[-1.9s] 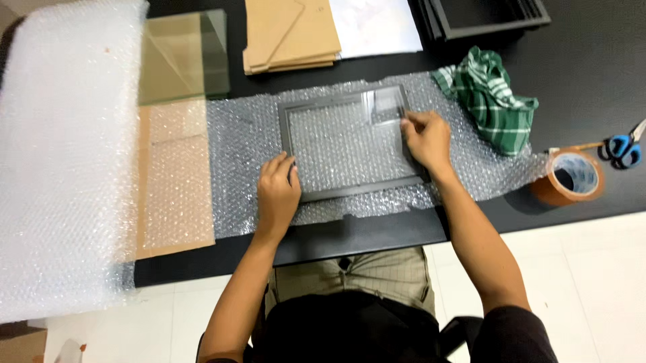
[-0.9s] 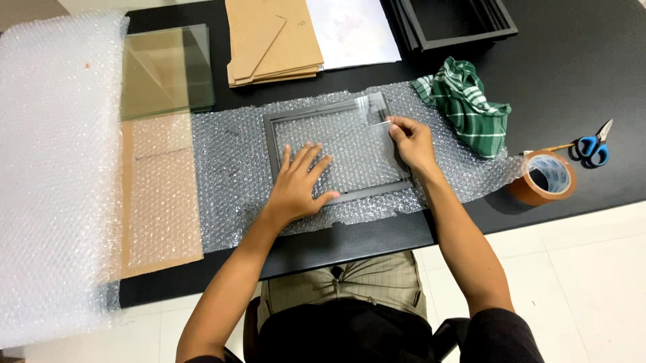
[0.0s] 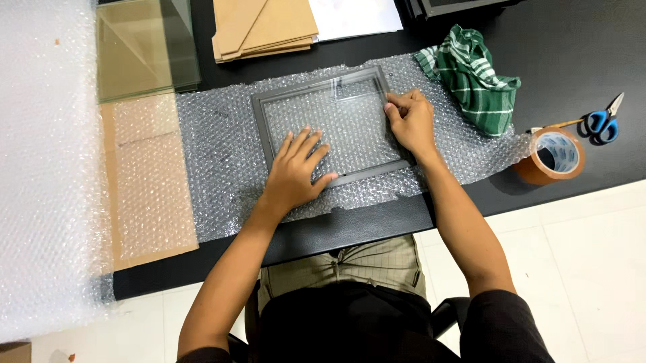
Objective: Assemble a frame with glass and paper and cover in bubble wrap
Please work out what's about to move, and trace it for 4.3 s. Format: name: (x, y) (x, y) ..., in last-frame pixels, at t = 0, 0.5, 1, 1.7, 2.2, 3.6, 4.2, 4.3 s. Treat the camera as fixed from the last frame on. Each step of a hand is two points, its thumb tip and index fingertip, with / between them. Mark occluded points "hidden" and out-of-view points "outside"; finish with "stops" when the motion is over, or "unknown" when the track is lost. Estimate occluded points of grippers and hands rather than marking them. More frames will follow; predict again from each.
left hand: (338, 174)/(328, 147) (337, 175)/(328, 148) (298, 145)/(275, 125) (295, 151)/(276, 124) (272, 152)/(257, 129) (344, 175)/(342, 141) stops
right hand: (388, 106)/(387, 96) (386, 110)/(387, 99) (403, 109)/(388, 102) (395, 114)/(383, 103) (386, 114)/(383, 108) (392, 115)/(385, 94) (384, 112)/(390, 111) (384, 112)/(389, 112)

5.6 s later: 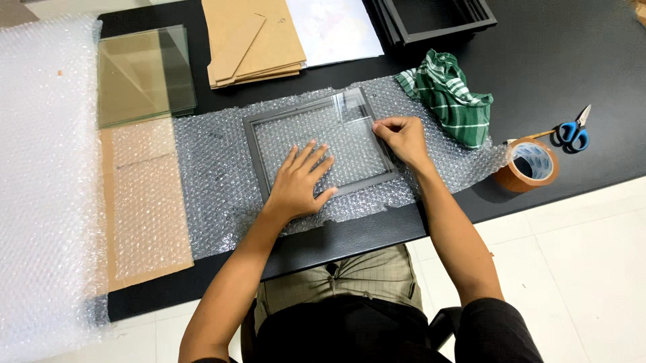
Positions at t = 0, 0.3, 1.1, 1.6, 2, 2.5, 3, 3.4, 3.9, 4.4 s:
green plaid cloth: (450, 98) (450, 98) (450, 98) (450, 98) (450, 98) (450, 98) (450, 98) (450, 98) (479, 73) (504, 91)
left hand: (337, 190)/(333, 160) (338, 190)/(334, 161) (327, 190)/(333, 166) (330, 191)/(334, 167) (332, 190)/(333, 166) (275, 155)/(256, 144) (269, 151)/(256, 134) (270, 153)/(255, 136) (413, 169)/(407, 136) (389, 156)/(398, 132)
right hand: (373, 129)/(372, 126) (373, 130)/(372, 127) (374, 126)/(374, 123) (373, 132)/(371, 126) (374, 137)/(372, 131) (376, 135)/(378, 126) (377, 137)/(379, 131) (381, 133)/(383, 130) (481, 97)/(504, 74) (407, 109)/(420, 94)

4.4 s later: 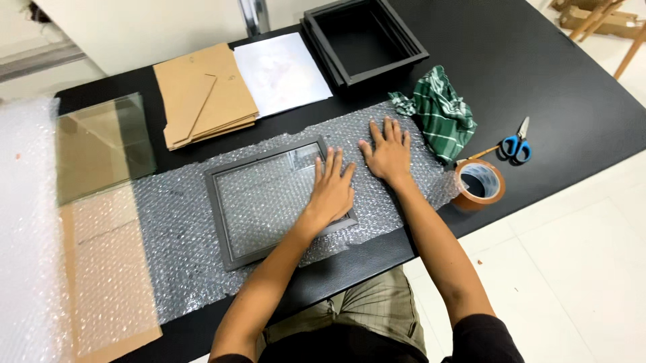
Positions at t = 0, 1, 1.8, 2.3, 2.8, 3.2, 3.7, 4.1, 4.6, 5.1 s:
white paper sheet with faint print: (282, 74) (282, 74) (285, 73) (325, 103) (285, 174) (286, 200) (284, 200) (283, 200) (284, 199) (286, 208)
left hand: (349, 189)/(354, 165) (283, 118)/(286, 110) (301, 115)/(300, 116) (267, 112)/(251, 103) (228, 189)/(202, 163) (231, 201)/(220, 186) (231, 204)/(226, 190) (279, 203)/(271, 178) (274, 203)/(260, 177) (319, 187)/(314, 164)
right hand: (360, 142)/(371, 125) (320, 104)/(318, 107) (314, 96)/(315, 108) (359, 89)/(348, 79) (328, 145)/(325, 138) (330, 174)/(322, 136) (328, 175)/(322, 163) (279, 199)/(269, 177) (295, 195)/(300, 167) (317, 213)/(310, 194)

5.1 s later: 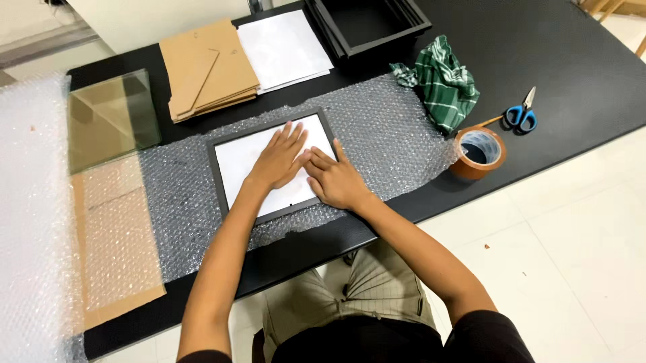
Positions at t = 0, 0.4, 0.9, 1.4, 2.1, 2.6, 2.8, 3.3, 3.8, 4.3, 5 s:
green plaid cloth: (442, 84) (442, 84) (442, 84) (442, 84) (442, 84) (442, 84) (445, 81) (450, 54) (265, 88) (216, 112) (205, 120)
brown backing board with stand: (208, 67) (208, 67) (208, 67) (213, 65) (252, 66) (341, 84) (355, 74) (309, 95) (262, 122) (228, 109) (226, 95)
left hand: (311, 155)/(308, 134) (292, 167)/(287, 145) (218, 113)/(216, 106) (204, 113)/(183, 98) (247, 121)/(223, 98) (312, 141)/(318, 107) (325, 135)/(328, 108) (298, 146)/(315, 138) (256, 164)/(269, 159) (204, 172)/(232, 159) (234, 160)/(248, 173)
right hand: (308, 180)/(303, 162) (305, 179)/(300, 161) (261, 96)/(261, 90) (258, 79)/(263, 76) (306, 88)/(308, 83) (424, 92)/(396, 96) (414, 95)/(434, 81) (443, 69)/(468, 51) (282, 105)/(261, 82) (217, 134)/(220, 122) (208, 148)/(208, 138)

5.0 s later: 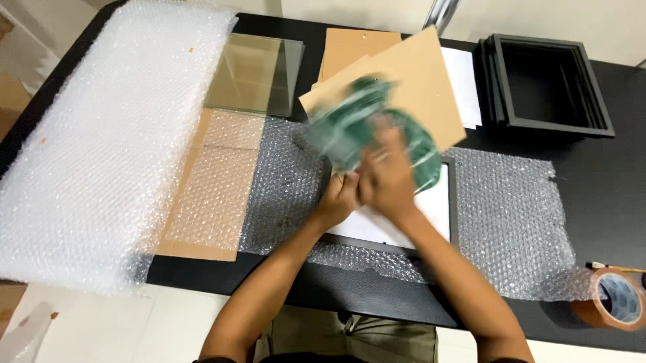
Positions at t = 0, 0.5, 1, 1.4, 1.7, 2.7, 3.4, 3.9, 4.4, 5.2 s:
green plaid cloth: (368, 129) (425, 101) (446, 97) (477, 110) (496, 114) (424, 123) (485, 120) (467, 136) (375, 142) (352, 207)
brown backing board with stand: (384, 109) (408, 132) (373, 123) (394, 114) (418, 116) (420, 137) (388, 116) (330, 98) (296, 94) (252, 74)
left hand: (360, 172)/(363, 190) (396, 186)/(392, 204) (348, 162)/(370, 166) (355, 160)/(303, 126) (358, 160)/(381, 140) (374, 204)/(384, 197) (373, 169)/(380, 161) (326, 148)/(320, 136) (306, 138)/(302, 128) (286, 148)/(280, 135)
right hand: (357, 156)/(360, 146) (418, 129)/(416, 132) (448, 123)/(453, 108) (473, 121)/(482, 106) (506, 112)/(503, 104) (411, 155)/(411, 140) (481, 151)/(489, 129) (467, 159)/(474, 145) (375, 160)/(372, 152) (353, 222)/(343, 213)

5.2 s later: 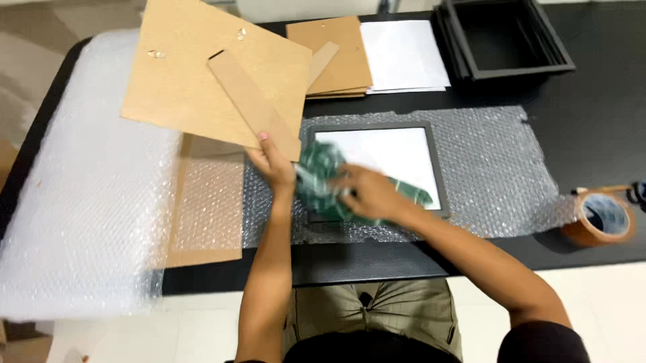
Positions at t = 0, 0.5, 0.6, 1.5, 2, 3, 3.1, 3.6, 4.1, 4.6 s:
green plaid cloth: (338, 184) (422, 149) (420, 152) (509, 123) (570, 129) (513, 135) (513, 135) (513, 135) (513, 135) (526, 140)
brown backing board with stand: (218, 76) (289, 61) (315, 71) (375, 101) (365, 93) (388, 158) (384, 162) (377, 171) stops
left hand: (265, 139)/(256, 129) (317, 137)/(309, 121) (331, 142)/(327, 127) (370, 145)/(370, 133) (369, 148)/(365, 135) (298, 155)/(297, 143) (297, 154)/(295, 143) (306, 148)/(306, 142) (318, 157)/(308, 143) (375, 208)/(372, 168)
right hand: (341, 195)/(331, 190) (420, 171)/(416, 151) (417, 174)/(413, 156) (514, 140)/(508, 132) (495, 102)/(520, 89) (438, 141)/(433, 132) (435, 143)/(429, 135) (425, 152)/(420, 141) (430, 143)/(433, 142) (450, 120)/(471, 106)

